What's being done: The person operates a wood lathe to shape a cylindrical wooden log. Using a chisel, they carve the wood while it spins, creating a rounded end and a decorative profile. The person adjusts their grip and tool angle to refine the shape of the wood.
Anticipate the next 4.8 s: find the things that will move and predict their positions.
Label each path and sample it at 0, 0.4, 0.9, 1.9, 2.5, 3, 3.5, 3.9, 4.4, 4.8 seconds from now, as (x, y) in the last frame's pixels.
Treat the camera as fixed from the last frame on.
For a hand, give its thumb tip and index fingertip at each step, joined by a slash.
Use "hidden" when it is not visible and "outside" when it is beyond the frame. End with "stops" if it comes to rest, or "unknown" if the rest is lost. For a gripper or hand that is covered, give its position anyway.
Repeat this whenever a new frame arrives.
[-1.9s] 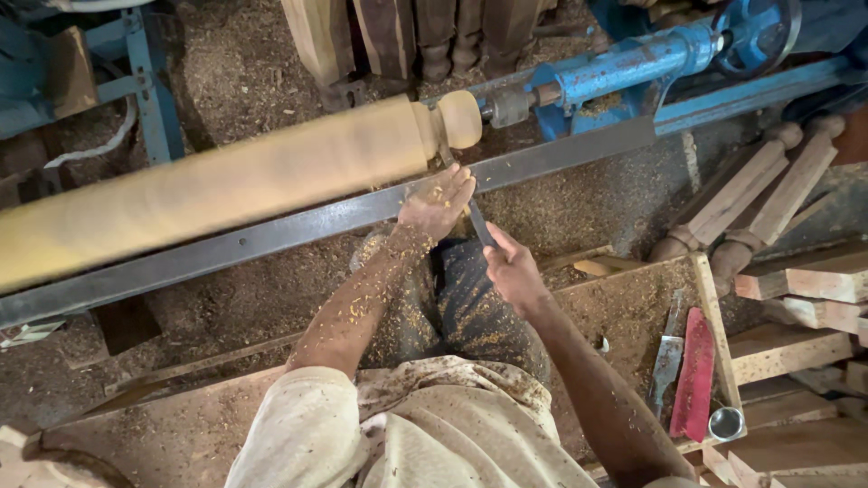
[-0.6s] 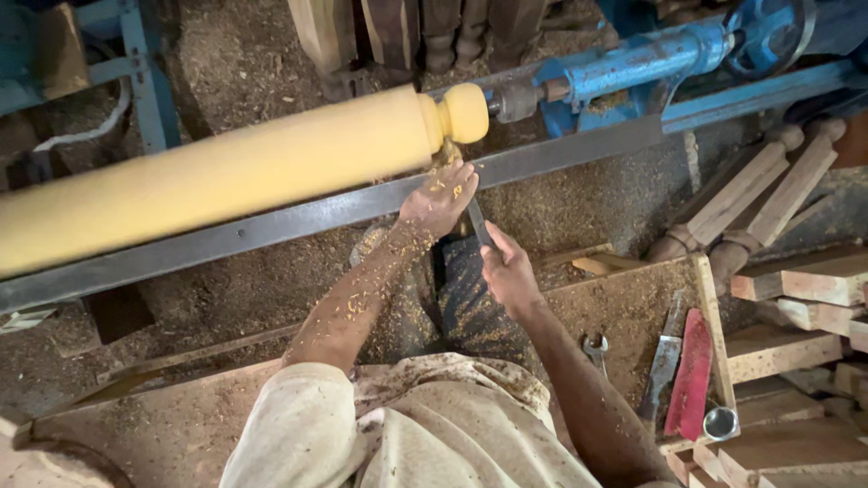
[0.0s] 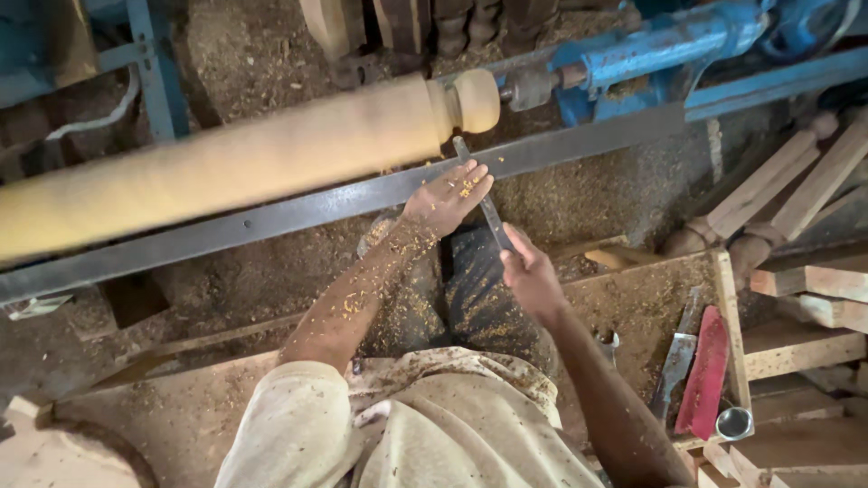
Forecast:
dark narrow steel turning chisel: (488, 207) (488, 194) (479, 185) (609, 331) (604, 352) (542, 332) stops
flat shiny steel turning chisel: (688, 320) (688, 320) (688, 320) (688, 320) (688, 320) (688, 320) (688, 320) (688, 320) (661, 329) (494, 216)
wide chisel with wooden handle: (671, 375) (671, 375) (671, 375) (671, 375) (671, 375) (671, 375) (679, 366) (599, 351) (605, 360) (605, 360)
left hand: (466, 199)/(485, 177) (459, 207)/(479, 185) (458, 207)/(475, 184) (578, 320)/(574, 306) (554, 333)/(540, 312) (543, 308)/(548, 285) (547, 314)/(551, 291) (509, 306)/(505, 288) (494, 198)/(471, 150) (476, 208)/(500, 189)
right hand: (501, 255)/(501, 225) (513, 259)/(507, 227) (502, 265)/(498, 234) (562, 372)/(585, 349) (558, 383)/(583, 363) (514, 386)/(538, 366) (649, 367)/(656, 362) (624, 340)/(637, 341) (638, 360)/(636, 363) (511, 274)/(511, 273)

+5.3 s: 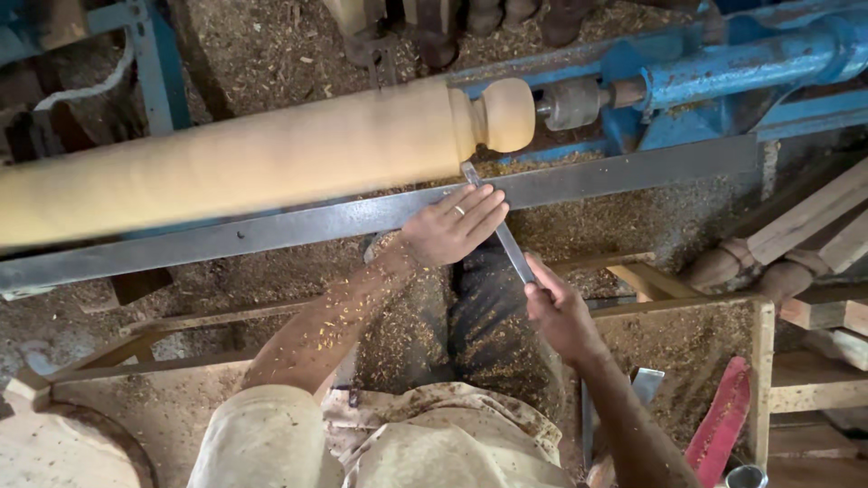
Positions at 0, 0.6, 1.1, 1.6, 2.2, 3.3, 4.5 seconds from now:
flat shiny steel turning chisel: (505, 236) (505, 239) (504, 240) (508, 241) (509, 239) (519, 237) (527, 218)
left hand: (483, 234)/(502, 205) (483, 230)/(499, 202) (484, 228)/(497, 200) (483, 226)/(500, 199) (482, 225)/(500, 196) (481, 223)/(507, 193) (487, 216)/(507, 185)
right hand: (528, 289)/(526, 255) (522, 288)/(523, 252) (527, 287)/(526, 251) (532, 281)/(531, 247) (538, 276)/(536, 244) (554, 269)/(547, 240) (565, 248)/(555, 224)

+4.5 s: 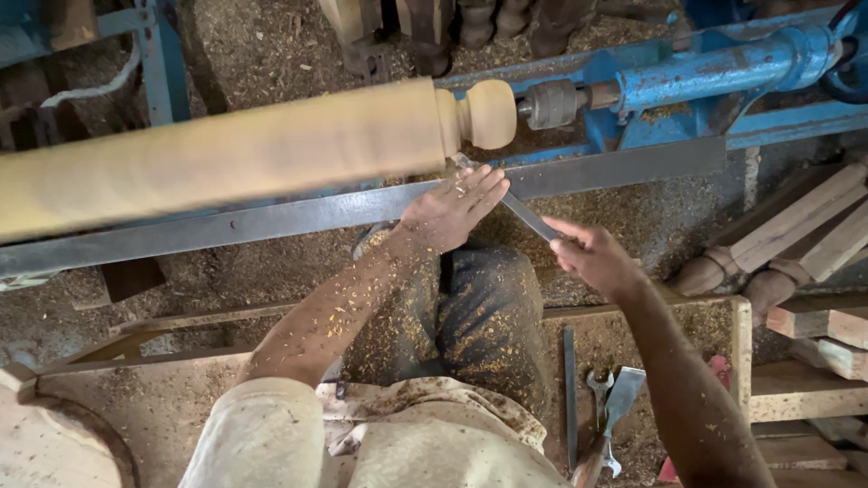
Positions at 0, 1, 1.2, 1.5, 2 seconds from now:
right hand: (558, 247)/(548, 223) (558, 249)/(549, 226) (533, 265)/(531, 234) stops

